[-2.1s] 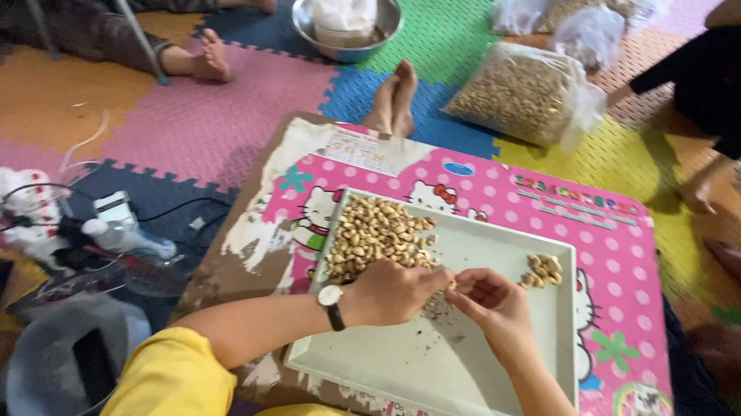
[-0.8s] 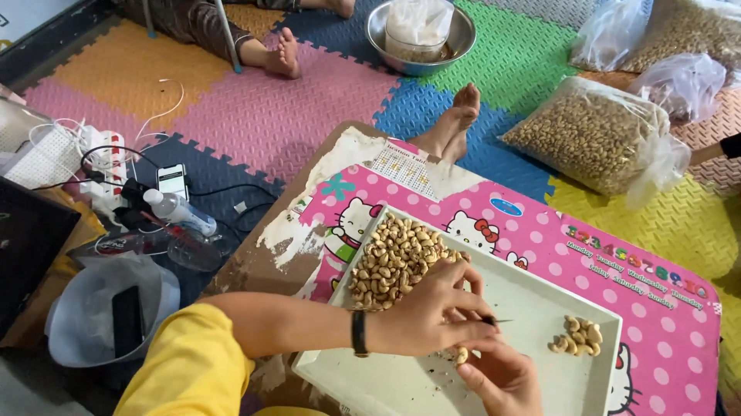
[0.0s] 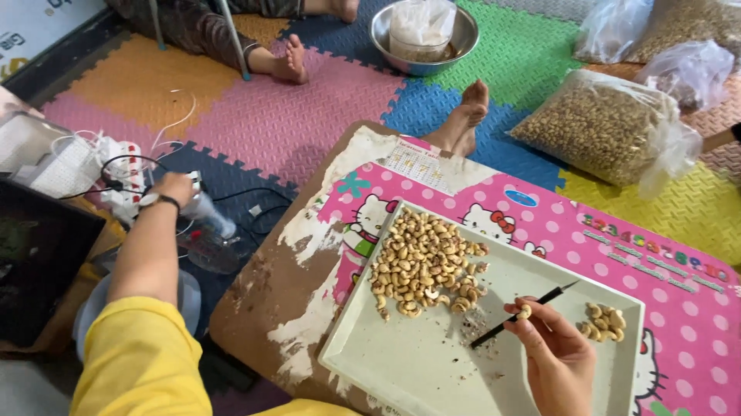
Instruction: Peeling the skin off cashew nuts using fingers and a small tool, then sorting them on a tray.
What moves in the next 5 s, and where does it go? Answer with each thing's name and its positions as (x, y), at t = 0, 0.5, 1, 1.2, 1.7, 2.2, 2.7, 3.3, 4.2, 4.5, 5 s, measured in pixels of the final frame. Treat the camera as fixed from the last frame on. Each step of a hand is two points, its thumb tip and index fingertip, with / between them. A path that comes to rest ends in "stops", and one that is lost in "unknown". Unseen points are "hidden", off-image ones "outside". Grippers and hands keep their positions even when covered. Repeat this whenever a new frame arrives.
small black-handled knife: (523, 315) (521, 312) (496, 310) (494, 305) (496, 263) (514, 291) (518, 300) (515, 306) stops
clear plastic bottle with blue label: (205, 210) (211, 170) (302, 192) stops
cashew nut: (524, 311) (524, 309) (504, 304) (508, 300) (529, 305) (520, 302) (524, 304) (525, 309) stops
left hand: (199, 190)/(187, 188) (197, 148)/(185, 145) (273, 108)/(277, 83) (447, 311)/(481, 232) (489, 285)/(511, 240) (503, 298)/(530, 282) (498, 305)/(541, 286) (487, 306)/(539, 296) (486, 307)/(538, 297) (497, 309)/(539, 297) (485, 306)/(539, 298)
right hand: (523, 327)/(524, 307) (523, 325)/(523, 305) (505, 316)/(499, 297) (509, 310)/(504, 294) (526, 317)/(523, 303) (525, 317)/(521, 295) (527, 320)/(521, 301) stops

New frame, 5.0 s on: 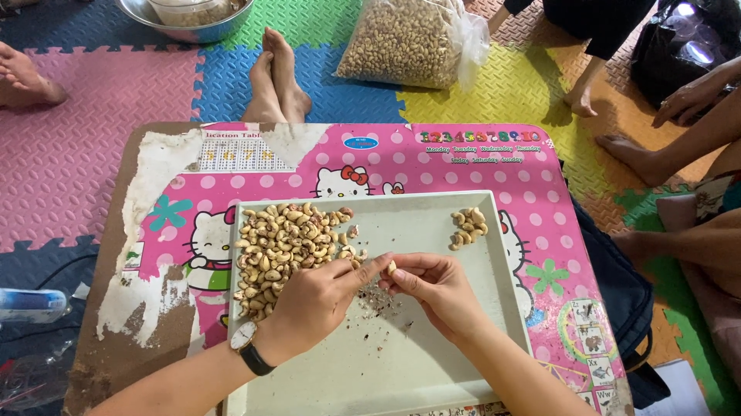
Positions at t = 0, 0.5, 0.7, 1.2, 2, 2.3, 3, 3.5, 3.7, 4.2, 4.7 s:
small black-handled knife: (375, 276) (376, 275) (376, 275) (375, 275) (371, 270) (369, 268) (372, 280) (375, 279) (375, 279) (367, 277) (359, 275)
left hand: (352, 285)/(390, 254) (363, 285)/(391, 255) (360, 286)/(392, 256) (360, 284)/(392, 254) (350, 284)/(390, 251) (360, 281)/(377, 250) (368, 288)/(385, 252) (364, 291)/(390, 252) (364, 289)/(390, 252) (353, 290)/(390, 254) (358, 283)/(390, 257)

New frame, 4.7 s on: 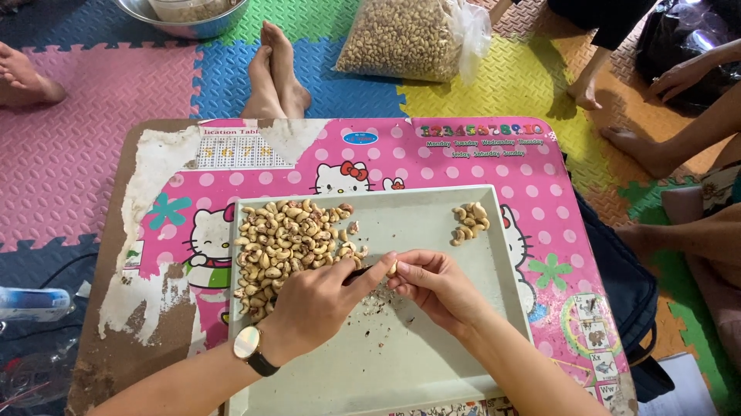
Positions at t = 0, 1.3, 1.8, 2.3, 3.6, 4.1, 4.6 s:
small black-handled knife: (359, 273) hidden hidden (377, 279) (360, 273) (377, 272) hidden
left hand: (357, 280)/(390, 253) (354, 288)/(388, 252) (360, 288)/(388, 247) (368, 291)/(394, 252) (357, 280)/(389, 254) (367, 280)/(388, 248) (356, 277)/(390, 248)

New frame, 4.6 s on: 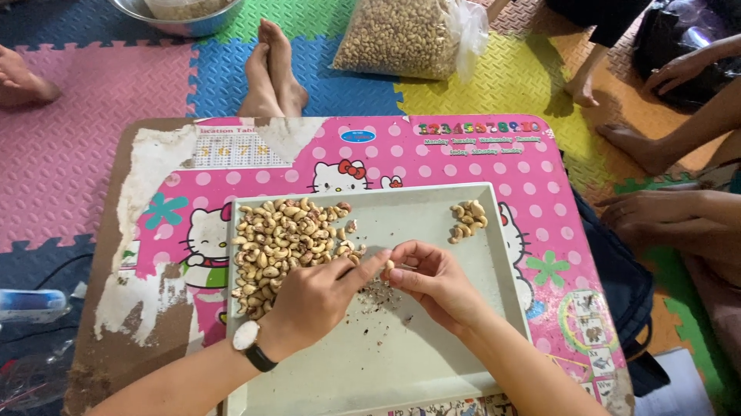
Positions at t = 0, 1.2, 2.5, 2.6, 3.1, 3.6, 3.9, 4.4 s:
small black-handled knife: hidden (377, 316) (356, 282) (357, 281) (352, 284) (360, 282) (365, 290) (373, 303)
cashew nut: hidden hidden (380, 267) (381, 270) (382, 269) (461, 205) hidden hidden
left hand: (351, 277)/(385, 248) (363, 313)/(361, 305) (350, 293)/(366, 256) (349, 292)/(367, 256) (351, 291)/(365, 257) (353, 292)/(366, 264) (355, 295)/(370, 271) (358, 309)/(378, 284)
right hand: (394, 277)/(393, 260) (444, 215)/(424, 205) (397, 261)/(376, 257) (395, 270)/(378, 261) (390, 282)/(386, 260) (465, 207)/(465, 193) (476, 200)/(472, 190) (351, 222)/(341, 209)

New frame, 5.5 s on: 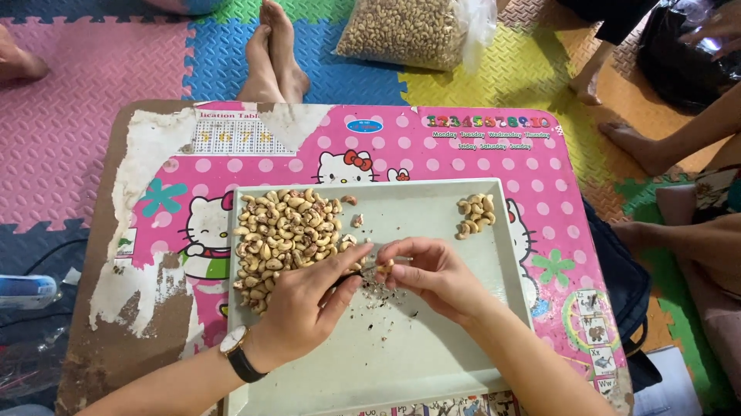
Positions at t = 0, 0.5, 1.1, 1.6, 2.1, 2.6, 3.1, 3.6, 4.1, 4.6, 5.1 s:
small black-handled knife: (347, 277) (373, 280) hidden hidden hidden hidden hidden (358, 276) (367, 282) (380, 284) hidden
cashew nut: (383, 268) (392, 274) (393, 275) (392, 276) (391, 271) (388, 273) (389, 264) (392, 261) (442, 248) (396, 278) (391, 280)
left hand: (356, 282)/(367, 242) (365, 287)/(386, 252) (361, 290)/(391, 260) (357, 290)/(389, 262) (357, 291)/(384, 260) (352, 284)/(385, 256) (351, 281)/(376, 253) (357, 279)/(366, 256) (362, 287)/(373, 259) (363, 295)/(384, 265) (359, 302)/(387, 273)
right hand: (394, 272)/(384, 260) (399, 269)/(388, 261) (397, 270)/(386, 262) (397, 272)/(385, 264) (398, 265)/(385, 261) (396, 267)/(385, 263) (397, 270)/(383, 256) (402, 257)/(383, 251) (454, 253)/(445, 241) (405, 287)/(405, 241) (399, 287)/(401, 251)

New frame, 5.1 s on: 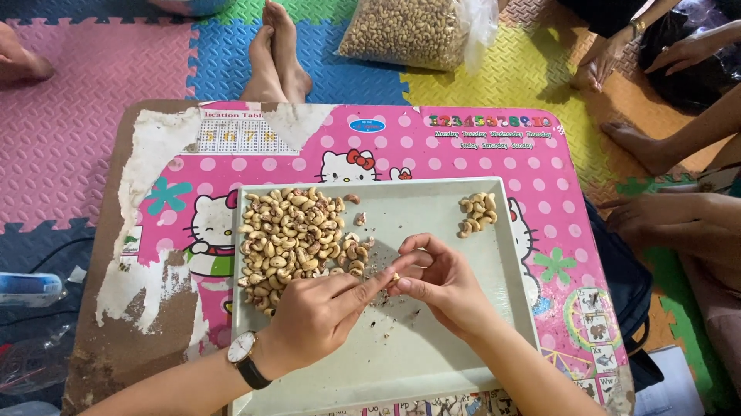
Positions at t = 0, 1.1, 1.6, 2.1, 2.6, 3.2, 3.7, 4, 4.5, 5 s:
small black-handled knife: hidden hidden (359, 284) (383, 289) (383, 297) (382, 304) (371, 272) (375, 273) (375, 271) hidden
cashew nut: hidden hidden hidden hidden hidden (339, 208) (391, 259) (390, 265) stops
left hand: (362, 300)/(390, 271) (365, 297)/(390, 270) (357, 290)/(391, 267) (363, 299)/(386, 271) (374, 301)/(374, 288) (372, 307)/(377, 291) (357, 285)/(372, 256) (359, 285)/(380, 254) (354, 283)/(376, 253) (349, 280)/(373, 255)
right hand: (401, 285)/(403, 249) (400, 286)/(407, 254) (398, 288)/(404, 259) (492, 198)/(491, 186) (412, 202)/(406, 197) (345, 216)/(333, 194) (393, 276)/(390, 251) (391, 282)/(387, 254) (393, 279)/(386, 253) (393, 284)/(387, 259)

